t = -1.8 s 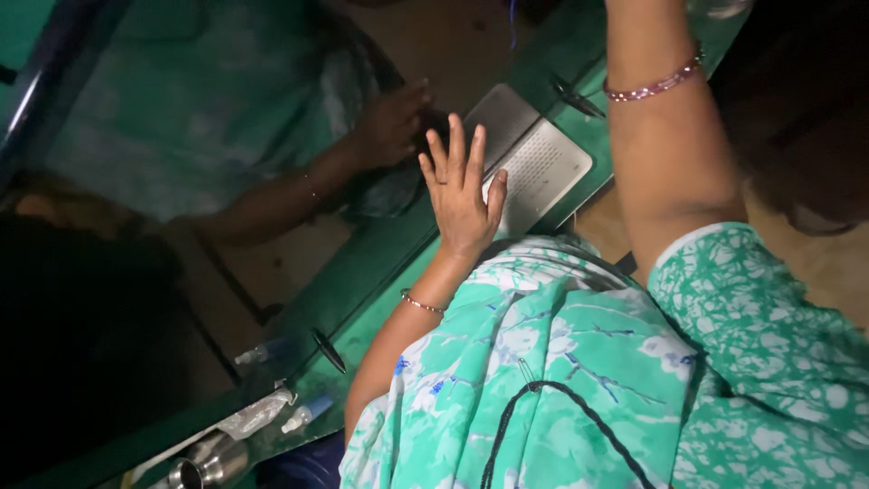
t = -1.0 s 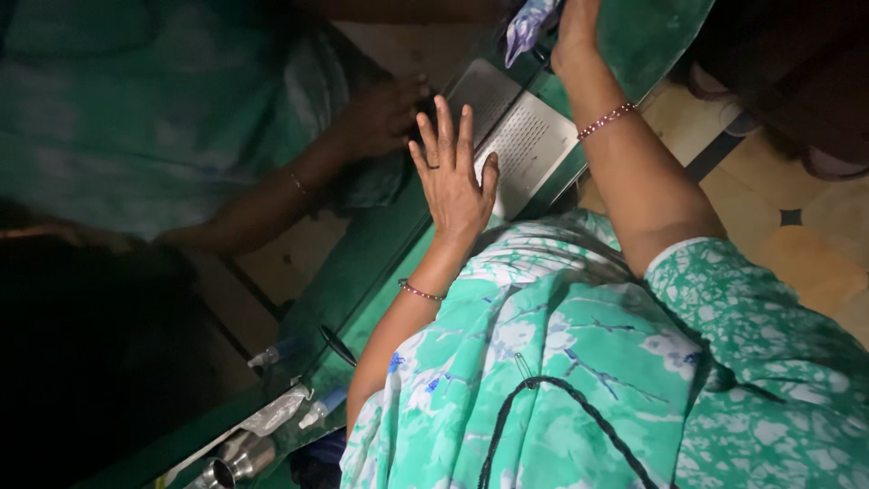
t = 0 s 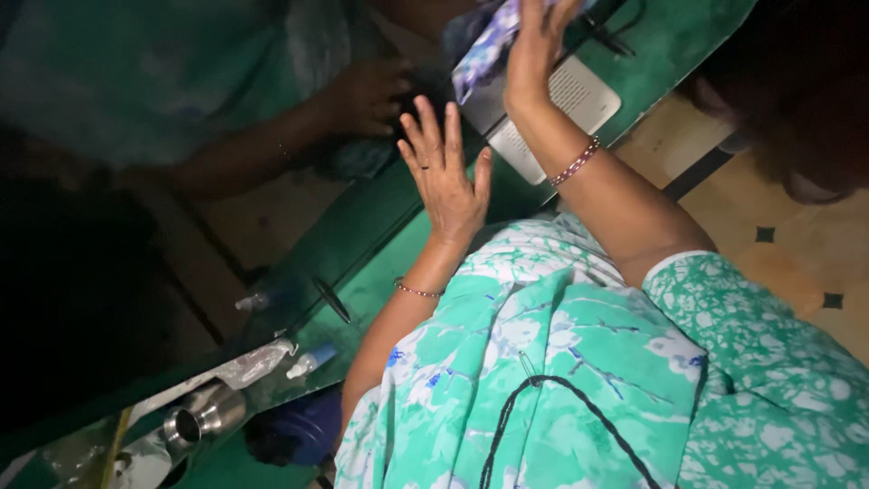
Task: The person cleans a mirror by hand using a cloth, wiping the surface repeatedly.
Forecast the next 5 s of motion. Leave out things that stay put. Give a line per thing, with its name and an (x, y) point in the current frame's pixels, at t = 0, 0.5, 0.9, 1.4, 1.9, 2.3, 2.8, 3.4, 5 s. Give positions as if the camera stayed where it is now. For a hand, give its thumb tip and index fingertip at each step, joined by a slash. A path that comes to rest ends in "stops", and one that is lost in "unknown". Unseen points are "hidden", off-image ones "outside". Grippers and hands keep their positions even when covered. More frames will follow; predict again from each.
purple, blue and white patterned cloth: (492, 46) (501, 55) (508, 82) (498, 53) (431, 24) outside outside (279, 33) (296, 113)
left hand: (487, 149)/(449, 106) (475, 157)/(437, 111) (474, 158)/(434, 112) (466, 156)/(421, 117) (462, 157)/(407, 128) (483, 135)/(426, 110) (473, 98)/(400, 97) (398, 82)/(308, 100) (261, 133)/(208, 134)
right hand: outside (481, 67)/(535, 10) (529, 59)/(554, 60) (484, 55)/(540, 18) (440, 81)/(416, 21) (442, 17)/outside (406, 44)/outside (343, 135)/(274, 103) unknown

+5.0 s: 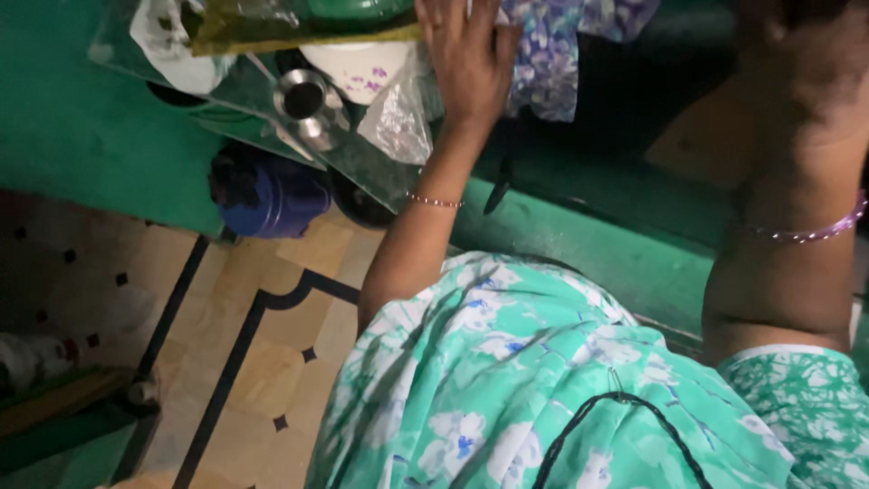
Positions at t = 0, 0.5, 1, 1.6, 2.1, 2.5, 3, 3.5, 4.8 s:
purple, blue and white patterned cloth: (550, 48) (515, 110) (548, 82) (516, 112) (469, 170) (529, 184) (584, 177) (653, 184) (798, 100)
left hand: (517, 23)/outside (503, 124)/(476, 88) (532, 97)/(516, 48) (452, 126)/(448, 99) (435, 164)/(427, 147) (479, 191)/(480, 166) (512, 190)/(526, 166) (568, 177)/(591, 140) (682, 180)/(715, 123)

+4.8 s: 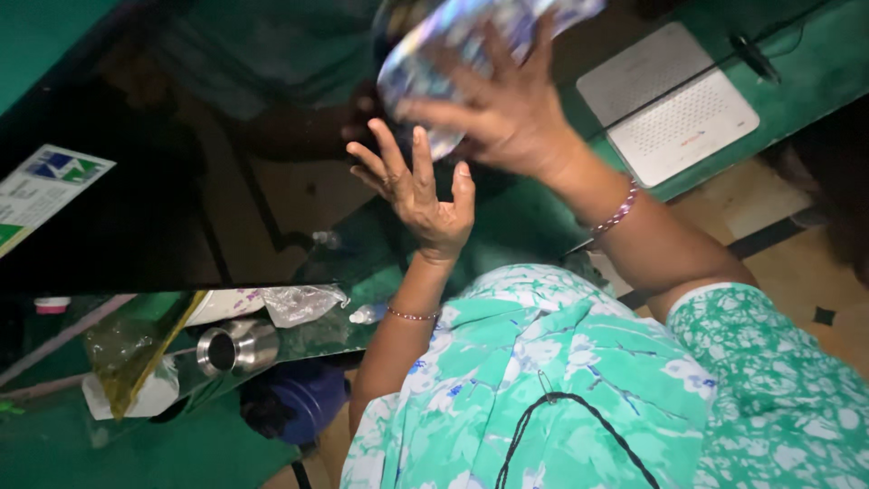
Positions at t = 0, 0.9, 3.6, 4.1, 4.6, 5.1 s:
purple, blue and white patterned cloth: (468, 41) outside hidden hidden (580, 61) (563, 92)
left hand: (461, 163)/(421, 129) (521, 86)/(491, 34) (531, 100)/(542, 15) (518, 112)/(529, 37) (519, 129)/(531, 60) (524, 150)/(536, 87)
right hand: (449, 139)/(422, 92) outside unknown

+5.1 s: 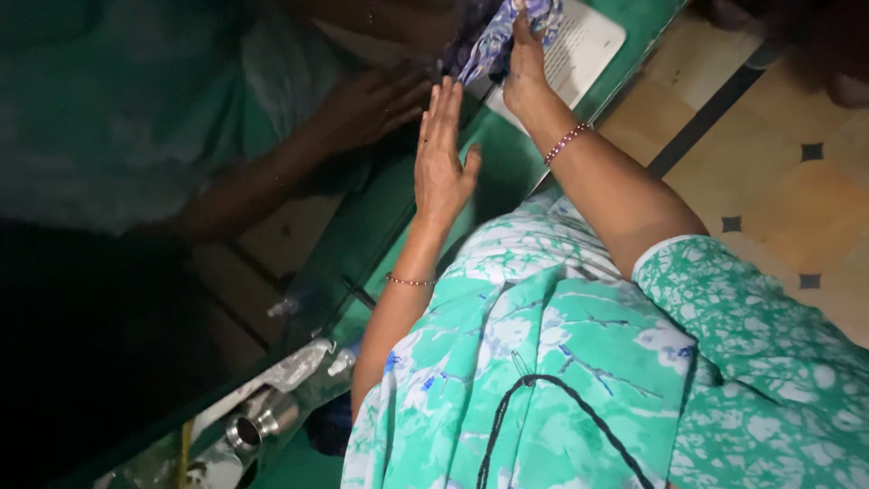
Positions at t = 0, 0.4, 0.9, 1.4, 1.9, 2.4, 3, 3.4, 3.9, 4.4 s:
purple, blue and white patterned cloth: (502, 37) (505, 74) (510, 91) (450, 102) (471, 98) (364, 136) (311, 168) (411, 71) (304, 133) (420, 25)
left hand: (470, 149)/(455, 84) (485, 163)/(462, 106) (483, 179)/(456, 129) (429, 186)/(376, 178) (414, 195)/(360, 189) (357, 244)/(295, 254) (338, 259)/(278, 273) (339, 240)/(279, 248) (323, 239)/(258, 244) (351, 197)/(275, 191)
right hand: (522, 11)/(520, 9) (509, 64)/(506, 61) (517, 77)/(519, 66) (423, 166)/(427, 125) (466, 162)/(440, 159) (384, 197)/(349, 196) (342, 214)/(289, 201) (417, 158)/(376, 133) (341, 143)/(294, 94) (423, 121)/(381, 114)

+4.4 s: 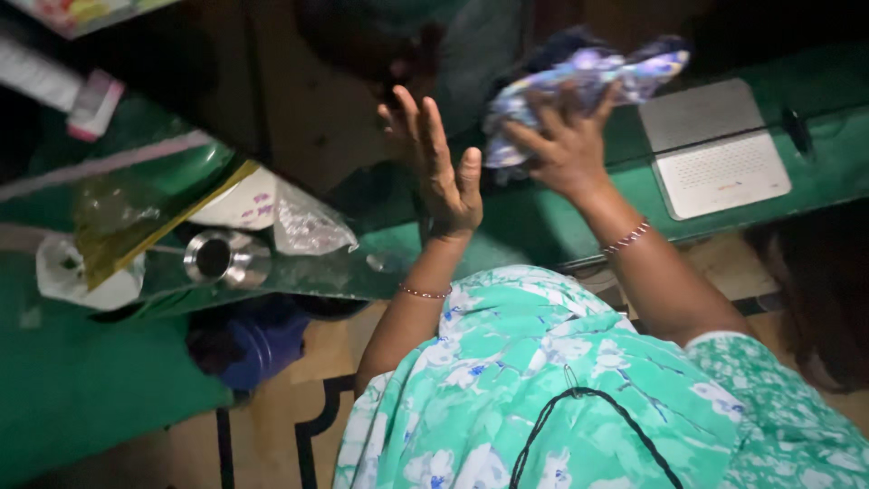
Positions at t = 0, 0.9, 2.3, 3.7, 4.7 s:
purple, blue and white patterned cloth: (577, 84) (655, 18) (746, 116) (717, 123) (665, 147)
left hand: (473, 150)/(424, 99) (551, 144)/(515, 87) (599, 200)/(577, 154) (647, 208)/(664, 158) (636, 209)/(647, 160)
right hand: (516, 151)/(502, 119) (594, 82)/outside (660, 155)/(756, 103) (803, 100)/(825, 89) (708, 148)/(676, 127)

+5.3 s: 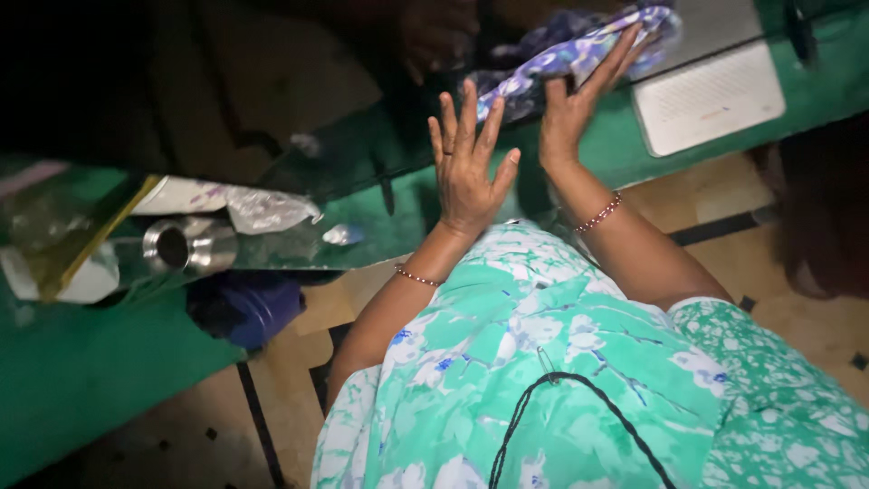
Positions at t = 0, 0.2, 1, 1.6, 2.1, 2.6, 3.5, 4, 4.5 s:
purple, blue and white patterned cloth: (577, 57) (566, 36) (372, 87) (332, 86) (220, 90) (228, 35) outside outside hidden
left hand: (517, 151)/(501, 100) (496, 144)/(458, 96) (383, 171)/(318, 159) (356, 164)/(285, 149) (250, 113)/(140, 89) (182, 43)/outside (138, 76)/outside outside outside
right hand: (551, 77)/(632, 37) (505, 102)/(556, 32) (378, 130)/(338, 124) (330, 138)/(300, 124) (235, 78)/(183, 61) outside unknown

